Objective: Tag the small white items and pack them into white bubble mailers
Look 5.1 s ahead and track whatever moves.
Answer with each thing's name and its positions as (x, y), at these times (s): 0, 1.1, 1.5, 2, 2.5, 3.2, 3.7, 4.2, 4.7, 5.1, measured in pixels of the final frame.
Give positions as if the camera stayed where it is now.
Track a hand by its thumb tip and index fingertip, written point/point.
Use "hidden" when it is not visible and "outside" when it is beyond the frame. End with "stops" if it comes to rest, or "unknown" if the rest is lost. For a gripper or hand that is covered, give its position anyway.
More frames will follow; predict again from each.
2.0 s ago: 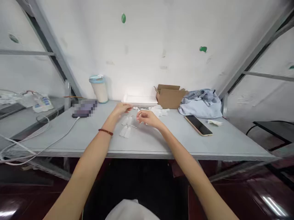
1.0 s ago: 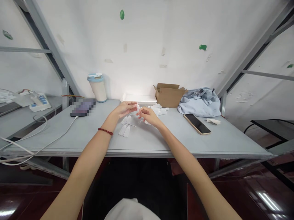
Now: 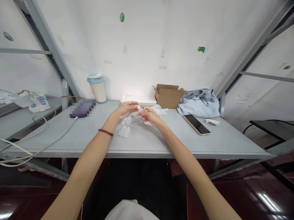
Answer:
white string tag: (140, 109) (141, 109) (140, 108) (140, 108) (141, 110) (141, 110) (142, 110) (143, 110) (150, 103) (148, 111)
left hand: (139, 106)/(139, 105) (140, 106)/(137, 107) (140, 105)/(137, 107) (140, 104)/(138, 108) (141, 108)/(139, 110) (141, 107)/(139, 112) (143, 106)/(139, 112) (143, 109)/(140, 110) (133, 106)/(133, 106) (131, 110)/(134, 109)
right hand: (140, 109)/(145, 112) (138, 112)/(143, 109) (140, 109)/(142, 111) (141, 107)/(141, 111) (143, 109)/(143, 115) (143, 109)/(141, 110) (145, 107)/(142, 110) (144, 105)/(147, 112) (152, 100)/(150, 107) (147, 112)/(146, 111)

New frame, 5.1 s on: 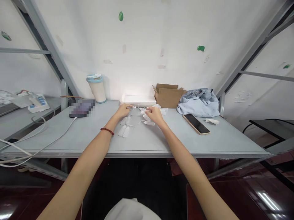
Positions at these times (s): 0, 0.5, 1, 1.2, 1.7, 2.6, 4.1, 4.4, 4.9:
white string tag: (128, 121) (128, 121) (129, 121) (129, 121) (133, 116) (135, 113) (138, 110) stops
left hand: (130, 110)/(134, 109) (134, 112)/(137, 110) (129, 111)/(132, 108) (130, 110)/(131, 108) (132, 106)/(130, 106) (140, 110)/(135, 112) (139, 107)/(138, 109) (139, 109)/(138, 111) (140, 110)/(139, 112)
right hand: (146, 112)/(145, 111) (135, 118)/(131, 114) (127, 122)/(126, 120) (129, 120)/(129, 120) (134, 118)/(132, 117) (137, 117)/(134, 120) (138, 112)/(141, 112) stops

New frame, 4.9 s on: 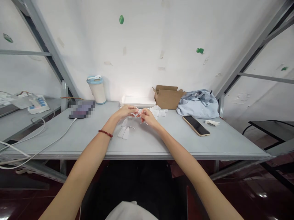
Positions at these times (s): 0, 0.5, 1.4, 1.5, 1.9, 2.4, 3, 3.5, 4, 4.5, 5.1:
white string tag: (139, 112) (138, 113) (139, 112) (140, 112) (141, 113) (140, 112) (141, 111) (141, 111) (144, 108) (151, 110) (151, 110)
left hand: (140, 111)/(139, 113) (140, 108)/(137, 112) (141, 109)/(138, 112) (141, 109)/(137, 112) (141, 111)/(139, 111) (142, 110)/(139, 114) (143, 110)/(141, 111) (142, 107)/(139, 113) (141, 106)/(141, 110) (134, 111)/(138, 111) (136, 111)/(139, 111)
right hand: (138, 113)/(142, 113) (137, 110)/(142, 111) (139, 110)/(143, 110) (138, 112)/(142, 110) (141, 108)/(142, 114) (141, 110)/(142, 111) (141, 106)/(144, 110) (140, 109)/(142, 112) (145, 105)/(146, 109) (151, 109)/(150, 107) (151, 110)/(150, 109)

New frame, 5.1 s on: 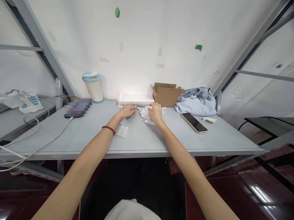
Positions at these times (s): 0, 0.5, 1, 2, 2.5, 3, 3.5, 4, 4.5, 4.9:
white string tag: (124, 132) (124, 132) (125, 134) (137, 114) (140, 113) (138, 109) stops
left hand: (135, 110)/(137, 109) (135, 109)/(137, 108) (136, 109)/(137, 109) (133, 111)/(135, 111) (134, 108)/(133, 106) (138, 109)/(138, 108) (139, 106)/(138, 106) (141, 105)/(137, 111) (140, 109)/(138, 110) (140, 103)/(138, 109)
right hand: (149, 108)/(148, 107) (124, 127)/(122, 127) (123, 133)/(123, 136) (137, 115)/(133, 115) (140, 115)/(136, 117) (141, 115)/(139, 118) (141, 109)/(140, 109) (142, 107)/(141, 107) stops

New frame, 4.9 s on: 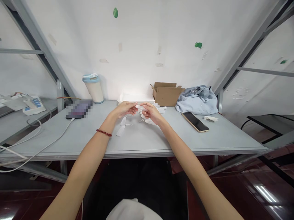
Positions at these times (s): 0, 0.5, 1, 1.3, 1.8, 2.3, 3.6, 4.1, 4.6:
white string tag: (140, 108) (141, 108) (141, 108) (141, 108) (142, 109) (141, 109) (143, 109) (149, 103) (154, 105)
left hand: (140, 103)/(138, 109) (141, 105)/(140, 108) (141, 105)/(139, 110) (142, 105)/(138, 110) (142, 108)/(141, 108) (142, 105)/(139, 111) (143, 104)/(140, 111) (134, 102)/(133, 106) (121, 111)/(125, 108)
right hand: (143, 105)/(141, 106) (143, 105)/(142, 105) (142, 104)/(143, 106) (140, 105)/(142, 107) (142, 103)/(146, 111) (140, 107)/(140, 108) (143, 105)/(143, 110) (150, 99)/(151, 107) (154, 106)/(153, 103)

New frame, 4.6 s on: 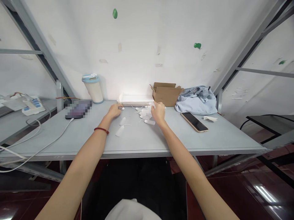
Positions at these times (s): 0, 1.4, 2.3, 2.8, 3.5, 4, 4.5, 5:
white string tag: (120, 131) (132, 120) (133, 112) (137, 110) (138, 109) (139, 109) stops
left hand: (121, 111)/(124, 108) (129, 105)/(126, 106) (134, 108)/(136, 107) (136, 109)/(135, 111) (138, 106)/(136, 111) (138, 107)/(138, 109) (140, 106)/(136, 111) (141, 106)/(138, 112)
right hand: (153, 107)/(152, 103) (130, 121)/(129, 121) (137, 116)/(136, 116) (141, 113)/(142, 110) (143, 112)/(144, 108) (143, 110)/(144, 108) (142, 108)/(144, 107) (142, 105)/(144, 107)

